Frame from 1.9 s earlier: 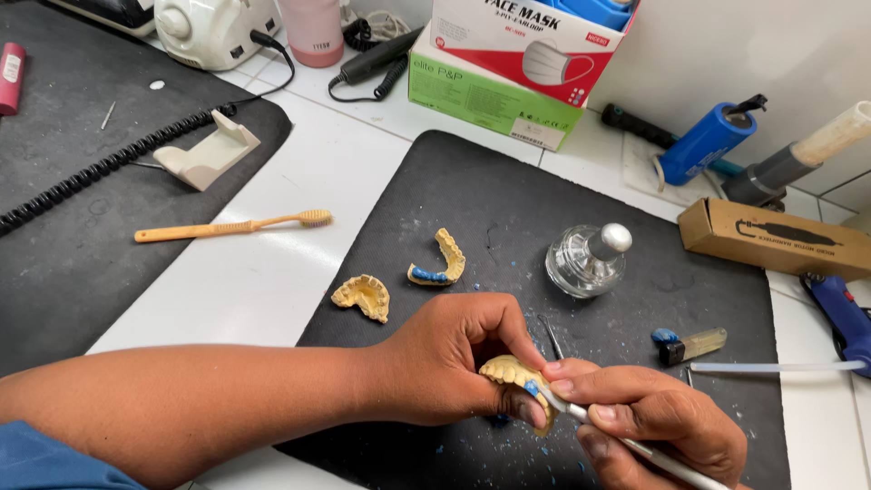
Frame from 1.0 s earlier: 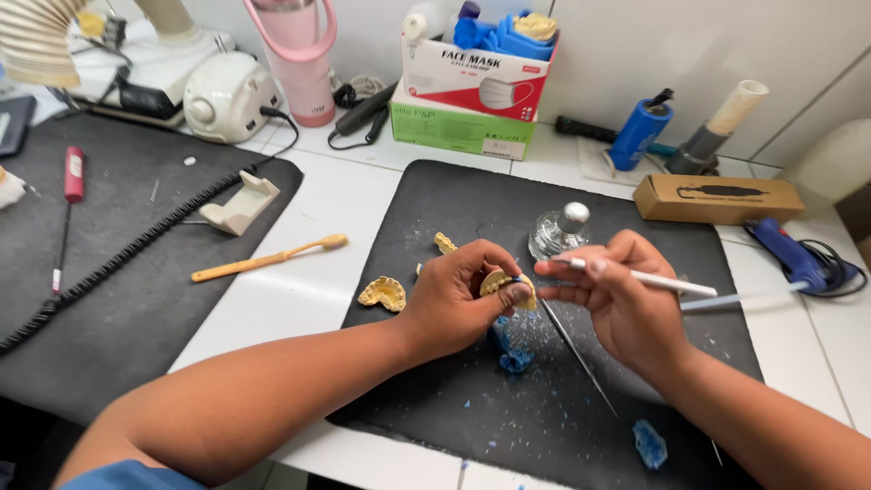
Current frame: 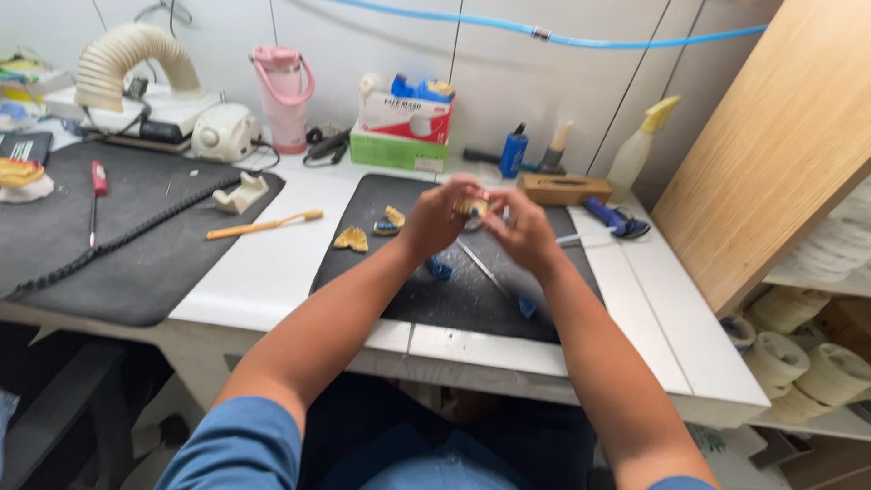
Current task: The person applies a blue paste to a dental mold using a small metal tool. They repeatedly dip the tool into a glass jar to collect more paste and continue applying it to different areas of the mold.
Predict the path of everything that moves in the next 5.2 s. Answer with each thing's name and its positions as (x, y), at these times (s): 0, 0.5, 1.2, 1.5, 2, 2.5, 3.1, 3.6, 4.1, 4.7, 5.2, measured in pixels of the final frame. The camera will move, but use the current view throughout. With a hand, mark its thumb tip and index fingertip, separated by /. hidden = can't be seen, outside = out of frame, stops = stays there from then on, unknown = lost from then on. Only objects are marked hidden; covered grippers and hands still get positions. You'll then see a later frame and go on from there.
yellow dental cast with one blue wax tooth: (474, 207) (468, 226) (461, 223) (464, 222) (465, 211) (460, 219) (458, 219) (462, 217) (461, 217) (430, 195) (420, 182)
silver-handled carving knife: (521, 206) (522, 215) (522, 229) (525, 224) (530, 216) (516, 232) (511, 234) (516, 227) (512, 232) (529, 205) (511, 213)
left hand: (479, 209)/(476, 183) (471, 233)/(469, 220) (461, 227)/(461, 217) (461, 222)/(459, 211) (456, 219)/(468, 202) (461, 222)/(467, 208) (461, 223)/(464, 207) (462, 223)/(465, 207) (462, 224)/(467, 208) (429, 198)/(424, 192) (421, 189)/(424, 183)
right hand: (482, 218)/(487, 196) (477, 242)/(482, 222) (485, 240)/(503, 186) (521, 212)/(514, 204) (506, 211)/(511, 201) (490, 221)/(497, 219) (485, 223)/(492, 222) (491, 218)/(497, 217) (485, 220)/(491, 214) (513, 193)/(506, 194) (489, 215)/(496, 214)

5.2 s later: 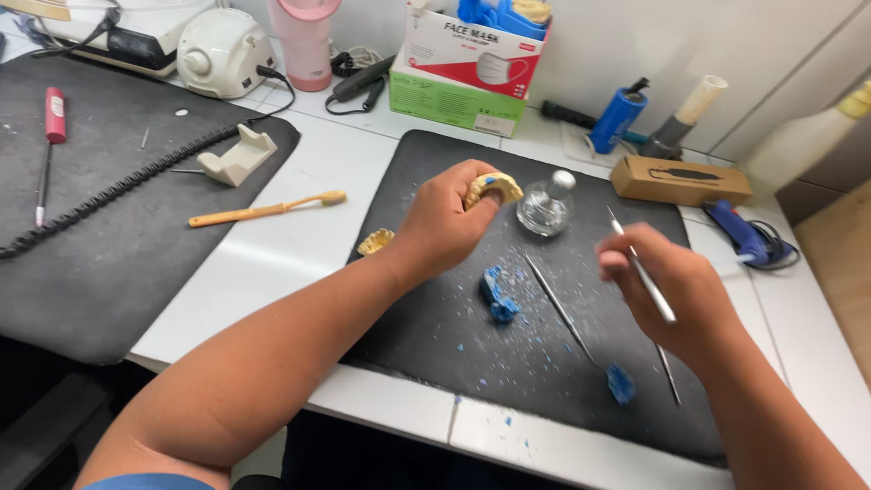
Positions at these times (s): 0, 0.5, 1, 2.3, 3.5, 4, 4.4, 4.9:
yellow dental cast with one blue wax tooth: (494, 188) (502, 221) (526, 221) (518, 252) (516, 234) (538, 292) (553, 286) (546, 285)
silver-handled carving knife: (641, 268) (608, 284) (617, 281) (644, 253) (653, 265) (643, 337) (675, 338) (644, 337)
left hand: (494, 201)/(499, 189) (506, 233)/(513, 218) (514, 234)/(535, 225) (522, 270)/(534, 246) (513, 251)/(531, 220) (525, 305)/(557, 271) (542, 293)/(570, 259) (537, 293)/(565, 261)
right hand: (603, 264)/(609, 258) (568, 293)/(574, 267) (594, 280)/(593, 243) (625, 241)/(617, 224) (641, 253)/(626, 238) (612, 309)/(627, 285) (631, 325)/(646, 303) (602, 327)/(612, 309)

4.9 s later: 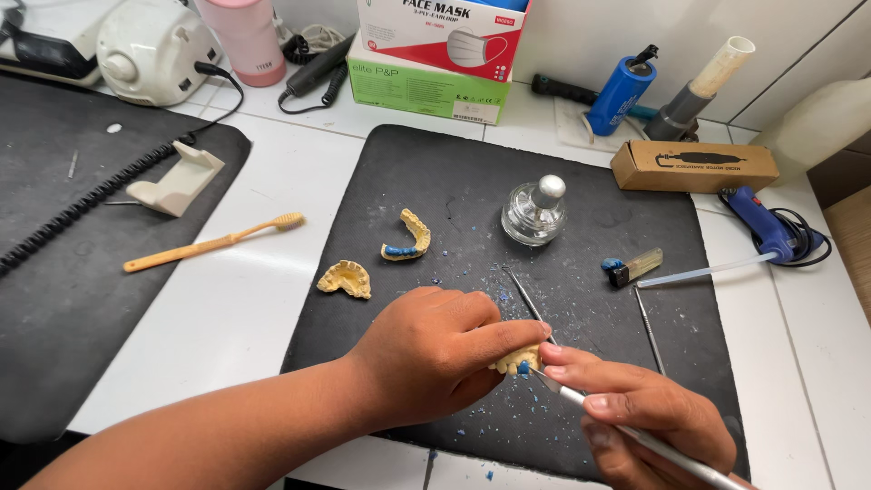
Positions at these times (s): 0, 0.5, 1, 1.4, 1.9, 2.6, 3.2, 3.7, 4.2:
yellow dental cast with one blue wax tooth: (519, 361) (518, 358) (519, 367) (518, 365) (518, 370) (480, 301) (483, 297) (477, 298) (472, 299)
silver-handled carving knife: (637, 436) (622, 435) (627, 447) (625, 446) (632, 443) (647, 301) (622, 320) (613, 300) (587, 327)
left hand: (509, 366)/(540, 334) (513, 363)/(536, 336) (514, 372)/(535, 342) (517, 371)/(532, 343) (523, 377)/(535, 350) (475, 323)/(504, 288) (484, 310)/(499, 284) (488, 306)/(493, 291) (462, 311)/(481, 266)
right hand: (588, 410)/(598, 397) (578, 419)/(585, 401) (575, 438)/(583, 413) (577, 443)/(588, 415) (589, 430)/(593, 406) (571, 296)/(583, 279) (546, 312)/(551, 298) (548, 306)/(552, 297) (539, 320)/(551, 321)

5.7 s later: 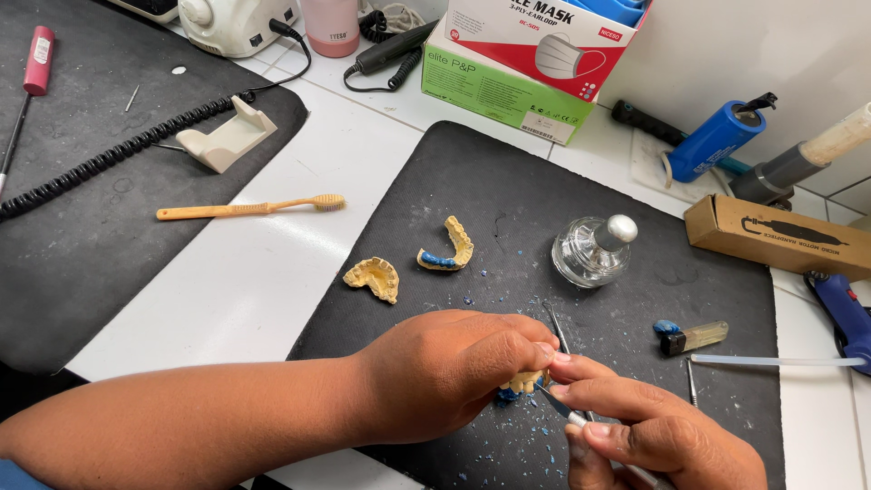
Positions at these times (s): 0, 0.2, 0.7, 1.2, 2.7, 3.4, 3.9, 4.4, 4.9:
yellow dental cast with one blue wax tooth: (525, 380) (525, 379) (522, 378) (524, 377) (520, 362) stops
silver-handled carving knife: (629, 464) (628, 464) (624, 462) (626, 458) (655, 432) (654, 432) (654, 438) stops
left hand: (520, 375)/(553, 355) (517, 376)/(549, 356) (515, 376)/(549, 354) (513, 376)/(546, 354) (510, 379)/(535, 344) (503, 381)/(536, 348) stops
right hand: (566, 445)/(584, 421) (568, 429)/(587, 420) (563, 434)/(581, 423) (567, 424)/(591, 413) (592, 398)/(610, 408) (588, 396)/(606, 409) (584, 398)/(604, 412) stops

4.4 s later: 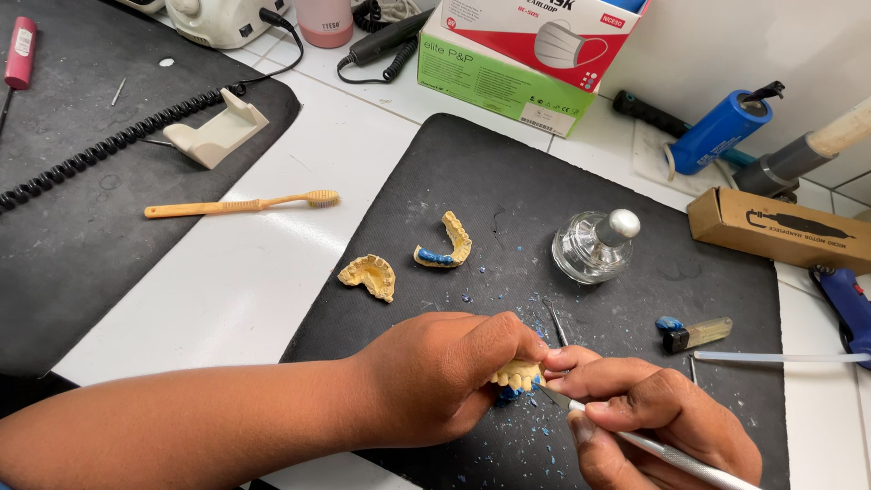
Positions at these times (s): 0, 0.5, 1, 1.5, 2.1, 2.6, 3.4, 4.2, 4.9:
yellow dental cast with one blue wax tooth: (519, 376) (519, 373) (518, 374) (519, 372) (513, 352) (508, 342) (512, 354) (504, 356) (516, 354)
silver-handled carving knife: (653, 446) (650, 445) (649, 449) (659, 457) (681, 370) (699, 354) (669, 415) (611, 451) (625, 453)
left hand: (498, 384)/(535, 354) (498, 380)/(534, 353) (500, 379)/(530, 353) (499, 380)/(527, 349) (529, 362)/(528, 336) (520, 353)/(522, 322) (507, 367)/(530, 325) (502, 375)/(537, 333) (518, 402)/(564, 315)
right hand: (580, 405)/(602, 421) (579, 405)/(604, 423) (579, 405)/(601, 418) (576, 419)/(594, 431) (618, 360)/(630, 350) (649, 326)/(640, 306) (596, 380)/(613, 379) (554, 416)/(584, 398) (563, 428)/(595, 416)

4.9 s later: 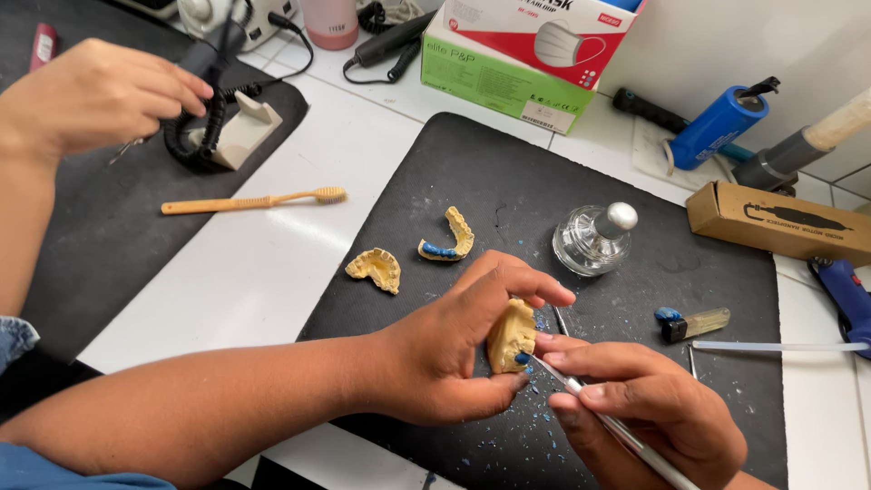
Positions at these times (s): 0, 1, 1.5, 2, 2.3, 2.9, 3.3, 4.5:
silver-handled carving knife: (615, 426) (666, 422) (664, 399) (631, 412) (624, 414) (621, 417) stops
left hand: (515, 383)/(556, 296) (524, 376)/(544, 316) (543, 394)/(537, 345) (535, 372)/(531, 332) (531, 379)/(525, 342) (528, 384)/(524, 345) stops
right hand: (558, 405)/(586, 391) (602, 388)/(627, 364) (588, 347)/(612, 341) (561, 371)/(587, 377) (557, 374)/(581, 381) (555, 373)/(578, 382) stops

